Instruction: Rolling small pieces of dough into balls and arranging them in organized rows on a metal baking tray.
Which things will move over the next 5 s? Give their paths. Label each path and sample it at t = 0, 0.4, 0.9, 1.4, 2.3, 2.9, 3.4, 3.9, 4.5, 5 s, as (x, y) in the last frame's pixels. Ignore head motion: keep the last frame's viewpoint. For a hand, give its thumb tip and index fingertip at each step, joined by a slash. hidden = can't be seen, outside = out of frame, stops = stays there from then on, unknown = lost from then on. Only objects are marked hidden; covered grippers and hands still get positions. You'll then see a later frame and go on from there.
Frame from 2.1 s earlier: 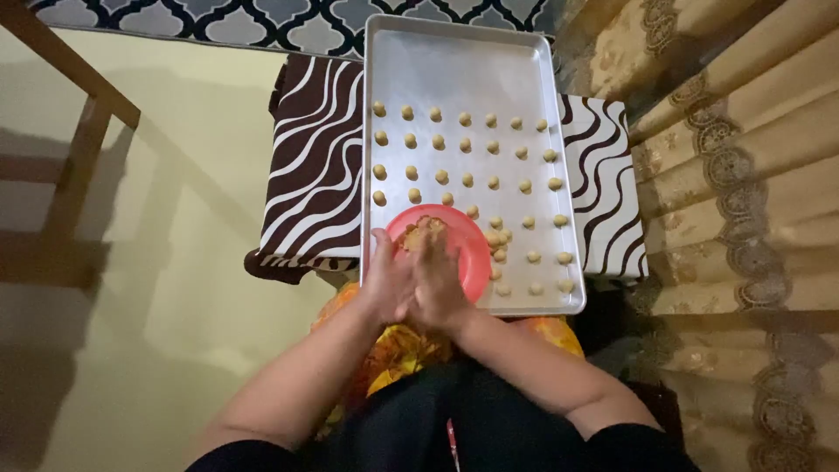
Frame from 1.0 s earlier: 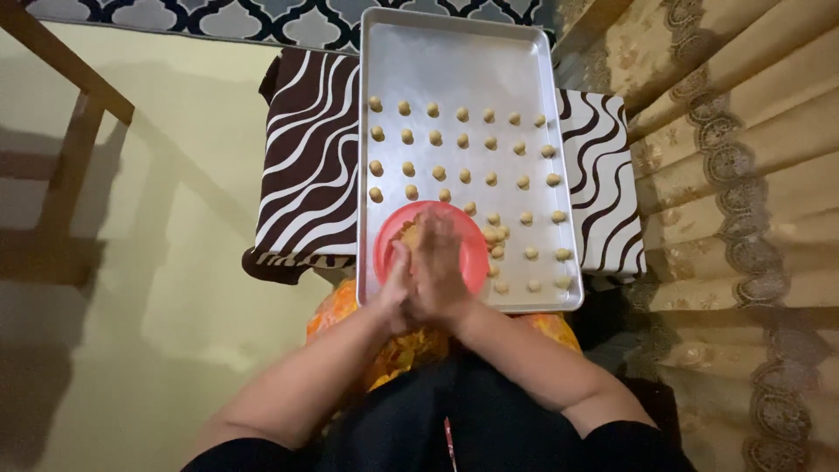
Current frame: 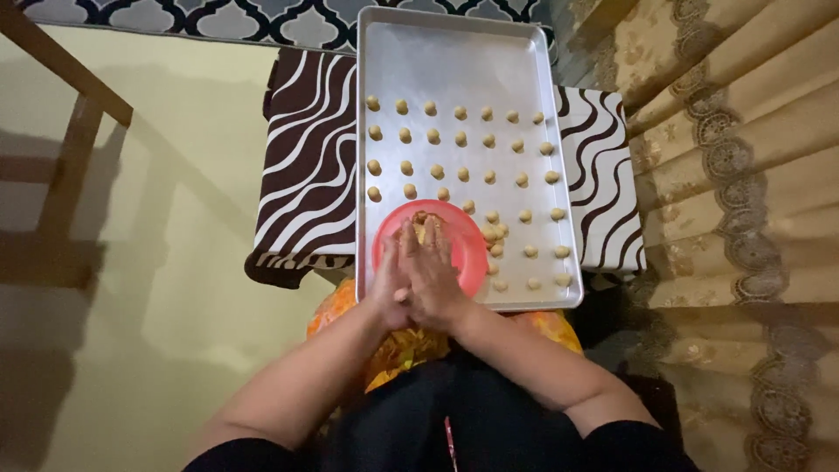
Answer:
left hand: (380, 236)/(445, 250) (369, 234)/(438, 256) (380, 224)/(420, 270) (409, 243)/(418, 234) (380, 239)/(433, 256) (338, 260)/(400, 204) (378, 252)/(390, 244) (395, 266)/(448, 212) (376, 210)/(441, 239) (374, 223)/(441, 236)
right hand: (393, 302)/(411, 222) (410, 278)/(426, 206) (382, 319)/(403, 238) (377, 321)/(402, 243) (433, 307)/(420, 244) (370, 353)/(384, 268) (365, 330)/(386, 268) (378, 347)/(386, 267) (397, 314)/(408, 240) (392, 316)/(407, 242)

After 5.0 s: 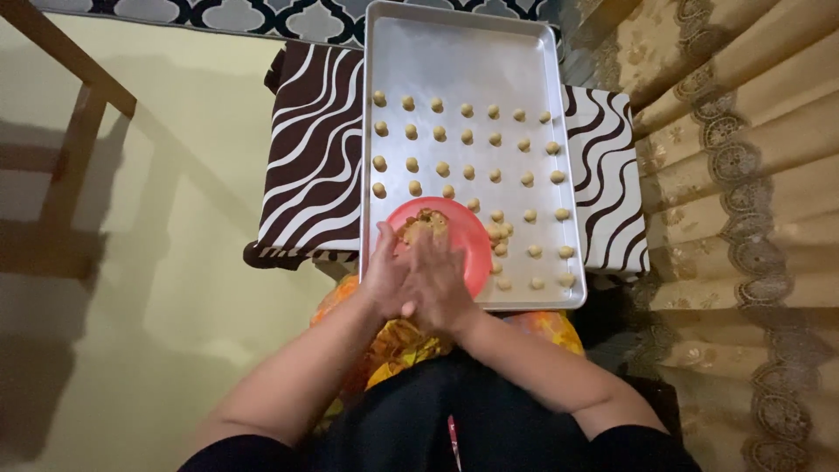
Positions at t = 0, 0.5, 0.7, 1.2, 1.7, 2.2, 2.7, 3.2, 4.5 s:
left hand: (376, 220)/(444, 234) (377, 217)/(448, 234) (389, 221)/(455, 246) (378, 225)/(437, 237) (387, 287)/(390, 244) (400, 241)/(441, 263) (418, 295)/(432, 245) (420, 296)/(441, 244) (377, 225)/(454, 242)
right hand: (393, 313)/(409, 239) (397, 306)/(415, 239) (400, 276)/(415, 220) (392, 300)/(398, 233) (466, 286)/(447, 238) (395, 338)/(406, 258) (422, 312)/(429, 245) (441, 329)/(436, 251) (430, 306)/(423, 269)

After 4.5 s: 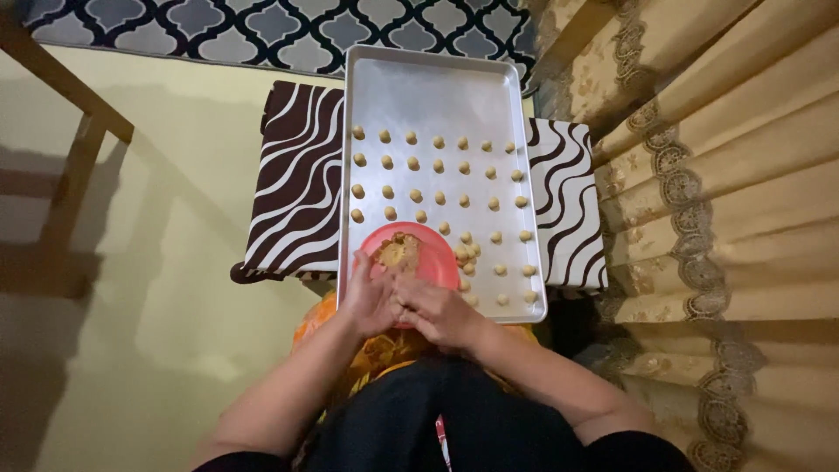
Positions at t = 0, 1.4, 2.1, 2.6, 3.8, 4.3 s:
red plastic bowl of dough: (405, 273) (403, 275) (402, 273) (405, 274) (281, 207) (286, 208)
left hand: (350, 246)/(420, 260) (356, 247)/(351, 246) (367, 251)/(359, 250) (364, 257)/(350, 251) (269, 245)/(230, 229) (285, 245)/(223, 234)
right hand: (399, 317)/(392, 285) (446, 262)/(450, 248) (391, 278)/(400, 246) (430, 264)/(438, 246) (433, 263)/(433, 255) (474, 261)/(472, 254)

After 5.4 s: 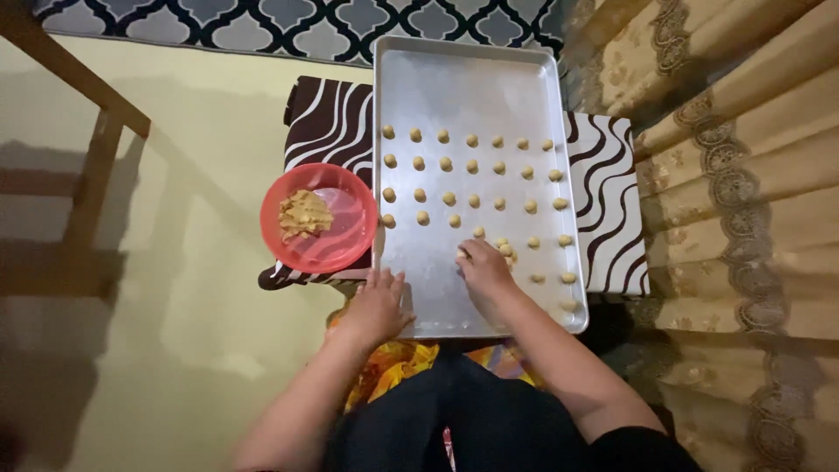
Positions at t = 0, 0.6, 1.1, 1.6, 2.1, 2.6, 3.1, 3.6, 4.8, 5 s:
right hand: (456, 260)/(460, 246) (453, 228)/(457, 219) (444, 201)/(448, 191) (490, 215)/(486, 209) (450, 234)/(451, 224) (432, 234)/(433, 217) (418, 242)/(418, 235) (381, 233)/(383, 226) (489, 236)/(489, 230) (501, 247)/(503, 237)

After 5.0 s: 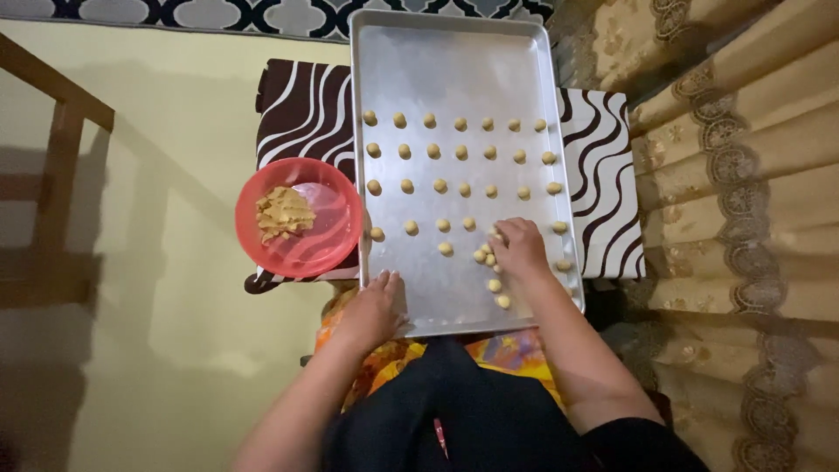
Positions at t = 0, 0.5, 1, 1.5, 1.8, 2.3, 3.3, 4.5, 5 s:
small dough ball: hidden (495, 247) (492, 254) (498, 226) stops
right hand: (494, 237)/(495, 227) (497, 273)/(497, 247) (497, 258)/(500, 250) (497, 231)/(497, 219) (491, 232)/(494, 212) (517, 239)/(531, 227) (447, 256)/(451, 239) (379, 247)/(383, 225) (416, 232)/(418, 216)

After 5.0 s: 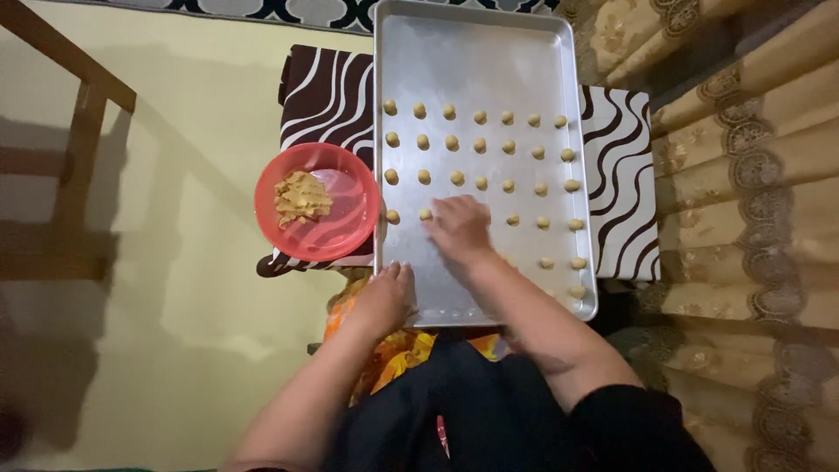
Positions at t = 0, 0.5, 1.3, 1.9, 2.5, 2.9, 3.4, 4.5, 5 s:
small dough ball: (459, 244) (459, 244) (459, 244) (459, 244) (459, 244) (459, 244) (459, 244) (465, 256) (428, 253)
small dough ball: hidden hidden hidden (505, 298) (525, 257) (528, 261) (507, 265) stops
right hand: (430, 222)/(433, 206) (482, 256)/(483, 247) (494, 302)/(497, 284) (485, 308)/(487, 292) (518, 253)/(523, 244) (518, 262)/(525, 255) (522, 252)/(518, 244) (466, 267)/(469, 262) (428, 262)/(429, 261)

